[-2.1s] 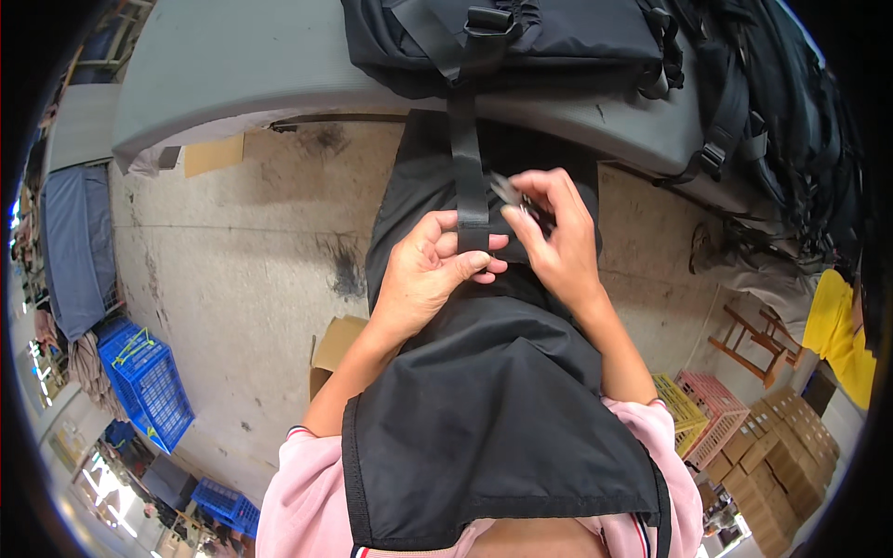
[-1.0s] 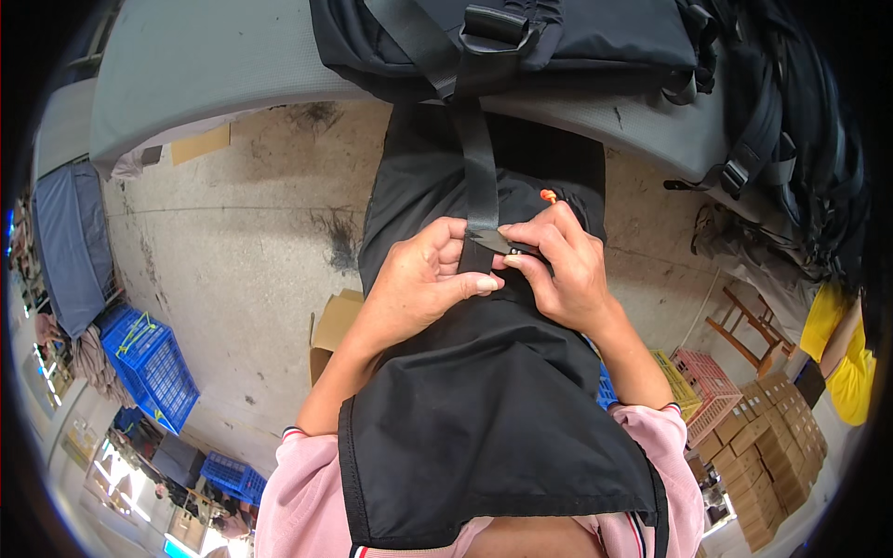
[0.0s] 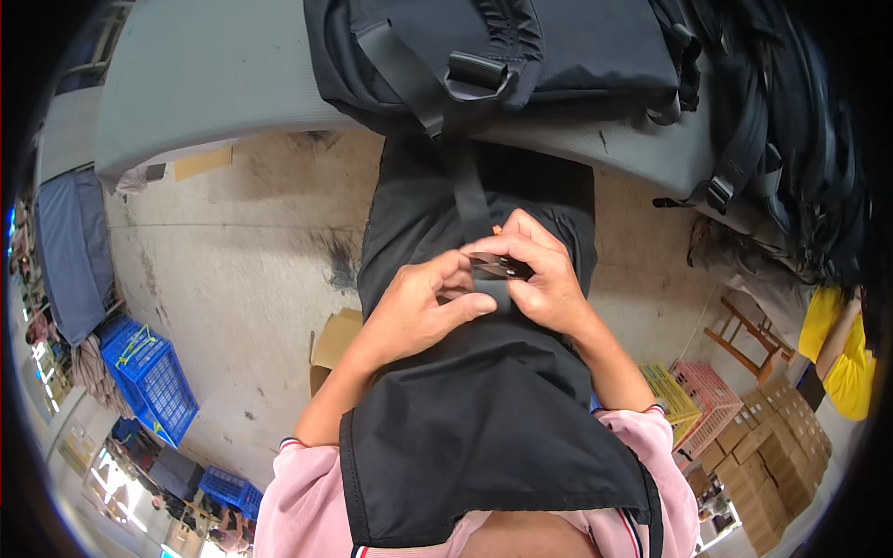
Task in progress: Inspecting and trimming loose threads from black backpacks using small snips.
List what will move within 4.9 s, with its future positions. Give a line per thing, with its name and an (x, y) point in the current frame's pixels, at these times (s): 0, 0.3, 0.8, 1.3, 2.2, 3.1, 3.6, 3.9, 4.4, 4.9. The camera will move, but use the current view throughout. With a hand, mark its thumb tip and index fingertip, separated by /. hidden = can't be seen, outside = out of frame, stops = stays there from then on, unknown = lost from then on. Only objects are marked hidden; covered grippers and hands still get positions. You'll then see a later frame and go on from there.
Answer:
black backpack: (491, 56) (495, 54) (493, 55) (504, 0) outside (609, 16) (591, 12) (584, 16) (579, 23) (600, 22)
thread snips with orange cord: (500, 266) (529, 241) (541, 249) (558, 239) (505, 174) (676, 189) (661, 209) (649, 208) (637, 228) (719, 275)
left hand: (486, 299)/(476, 283) (485, 268)/(478, 235) (482, 245)/(482, 245) (484, 300)/(470, 280) (369, 43)/(379, 19) (597, 16)/(604, 41) (593, 189)/(601, 134) (578, 170)/(583, 156) (573, 168)/(588, 155) (517, 147)/(531, 140)
right hand: (502, 273)/(472, 246) (490, 245)/(494, 252) (523, 255)/(543, 232) (531, 243)/(543, 225) (484, 150)/(454, 74) (635, 157)/(679, 155) (619, 172)/(657, 172) (609, 171)/(647, 174) (596, 194)/(633, 184) (686, 227)/(684, 236)

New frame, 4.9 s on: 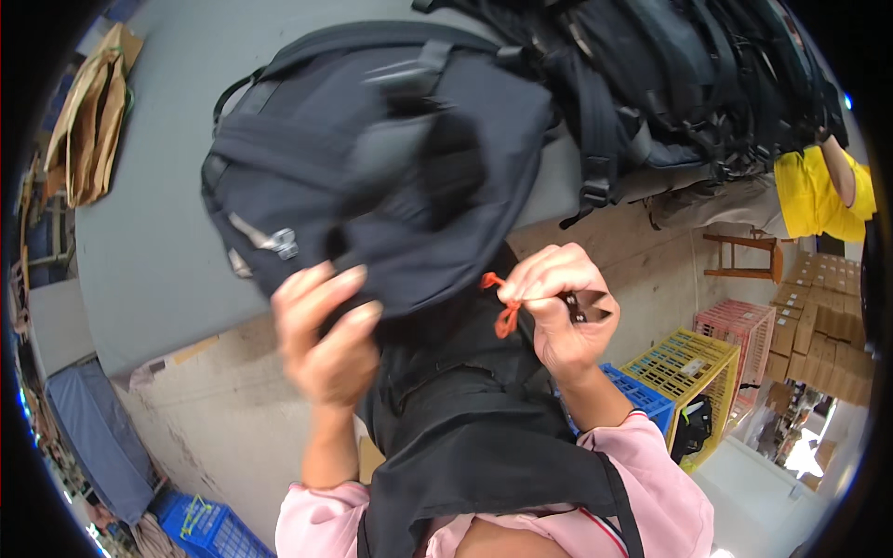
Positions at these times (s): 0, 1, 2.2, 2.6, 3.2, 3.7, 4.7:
black backpack: (377, 165) (363, 174) (376, 230) stops
thread snips with orange cord: (582, 306) (501, 148) (512, 229) (512, 227) (504, 225) stops
left hand: (370, 305)/(365, 308) (460, 111)/(447, 94) (476, 181)/(448, 180) (477, 182)/(454, 179) (475, 181)/(446, 179) (477, 183)/(452, 180) (470, 180)/(453, 177)
right hand: (525, 290)/(530, 295) (454, 150)/(476, 151) (510, 242)/(515, 219) (515, 239)/(519, 215) (516, 239)/(513, 213) (514, 243)/(512, 217) (497, 236)/(499, 213)

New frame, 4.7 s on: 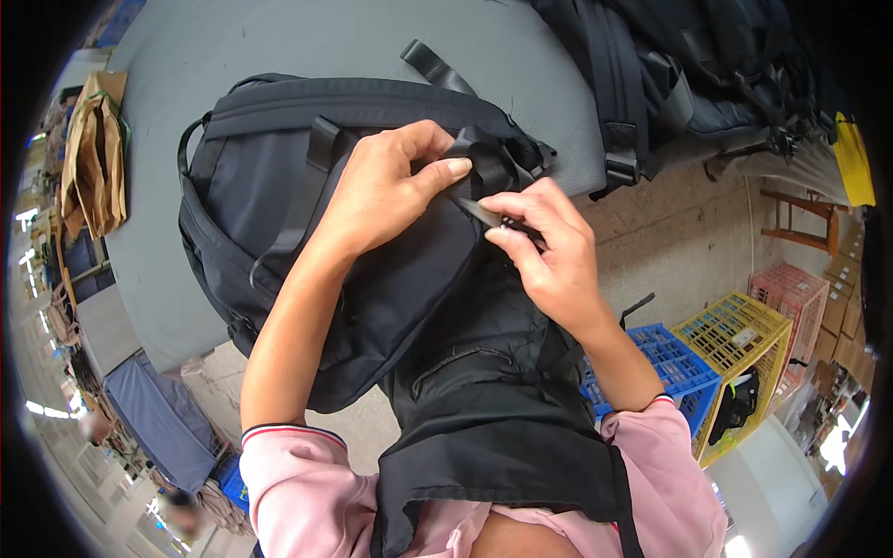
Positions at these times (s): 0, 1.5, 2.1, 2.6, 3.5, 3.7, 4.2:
black backpack: (356, 237) (293, 260) (306, 251) (306, 272) stops
thread snips with orange cord: (500, 220) (476, 295) (453, 138) (537, 281) (541, 228) (553, 233) (559, 219)
left hand: (458, 167)/(443, 163) (294, 170)/(312, 178) (347, 245)/(335, 224) (487, 222)/(484, 192) (487, 222)/(500, 220) stops
right hand: (495, 232)/(494, 206) (440, 297)/(434, 283) (427, 138)/(409, 141) (499, 267)/(501, 274) (532, 238)/(542, 213) (539, 242)/(552, 219) (547, 230)/(550, 202)

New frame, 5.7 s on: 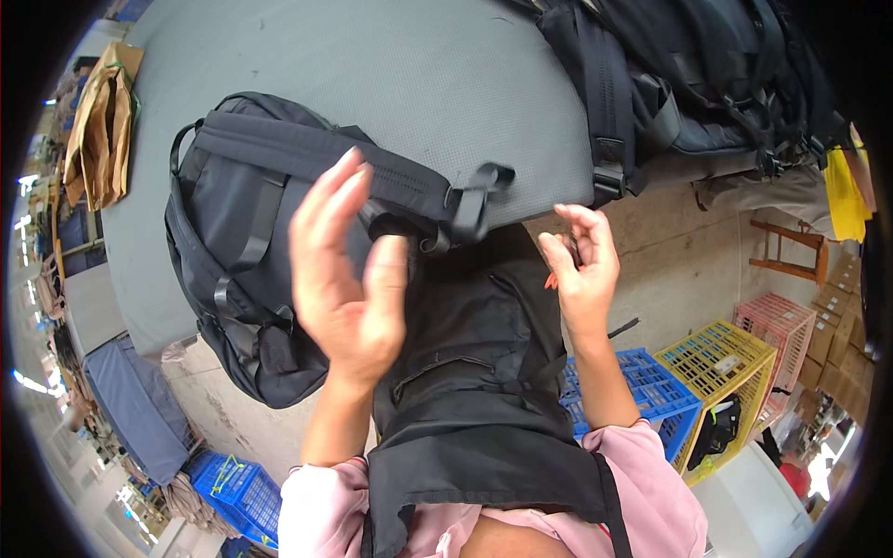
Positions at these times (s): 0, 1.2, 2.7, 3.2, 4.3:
black backpack: (286, 237) (258, 288) (268, 286) (265, 286) (236, 289)
thread snips with orange cord: (571, 246) (477, 276) (438, 301) (443, 297) (372, 190)
left hand: (394, 230)/(359, 173) (432, 323)/(369, 269) (429, 334)/(384, 259) (426, 330)/(387, 262) (398, 327)/(361, 314)
right hand: (540, 234)/(558, 211) (424, 308)/(407, 247) (443, 308)/(438, 285) (445, 305)/(442, 289) (341, 231)/(340, 205)

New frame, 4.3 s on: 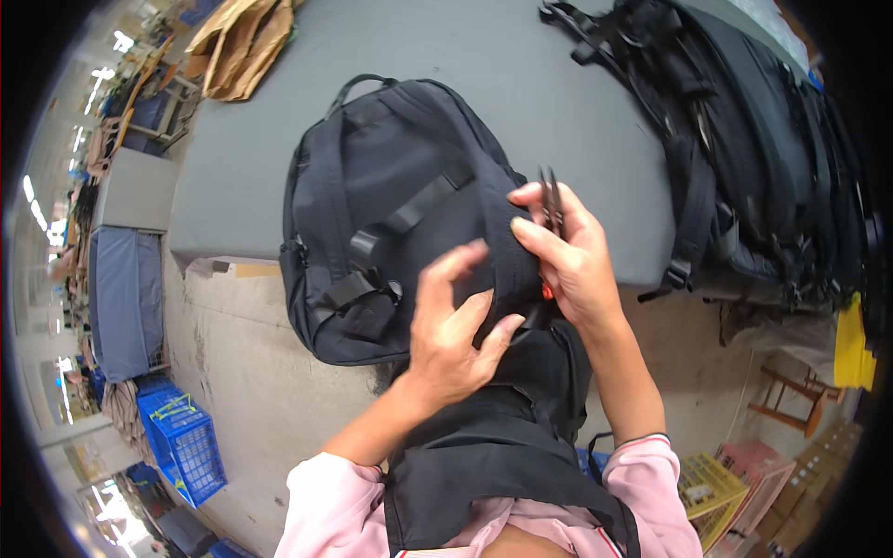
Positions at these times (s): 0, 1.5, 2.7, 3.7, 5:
black backpack: (405, 220) (432, 214) (429, 222) (327, 239) (348, 260)
thread snips with orange cord: (553, 206) (550, 258) (537, 324) hidden (521, 256)
left hand: (515, 318)/(492, 294) (521, 297)/(504, 250) (422, 300)/(398, 234) (500, 305)/(469, 285) (290, 278)/(266, 264)
right hand: (520, 223)/(518, 206) (543, 265)/(547, 243) (538, 313)/(531, 294) (524, 282)/(523, 294) (507, 296)/(490, 222)

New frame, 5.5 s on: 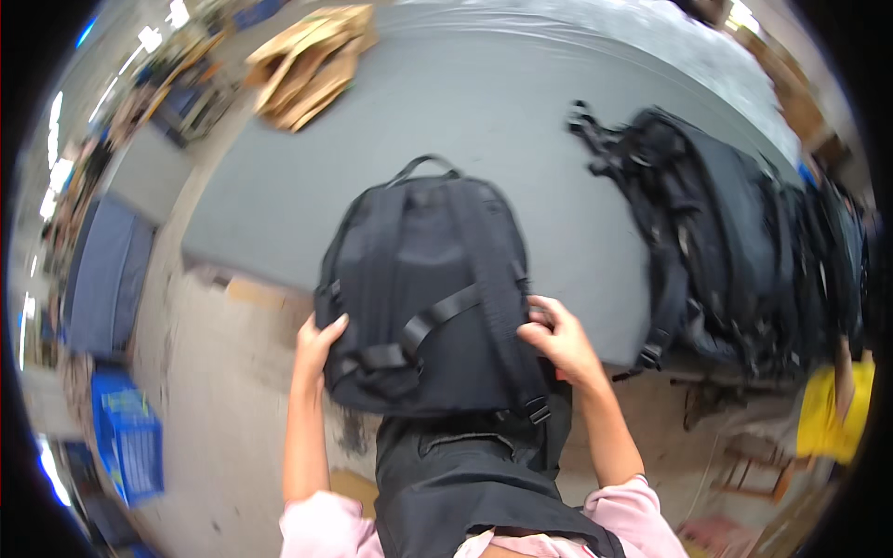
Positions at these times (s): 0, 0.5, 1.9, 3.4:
black backpack: (426, 293) (331, 218) (731, 268) (720, 241)
thread snips with orange cord: (533, 292) (542, 255) (725, 376) hidden
left hand: (344, 319)/(338, 305) (270, 298)/(273, 284) (683, 242)/(653, 229) (333, 280)/(326, 259)
right hand: (517, 330)/(531, 298) (483, 272)/(501, 235) (732, 364)/(735, 353) (593, 300)/(615, 272)

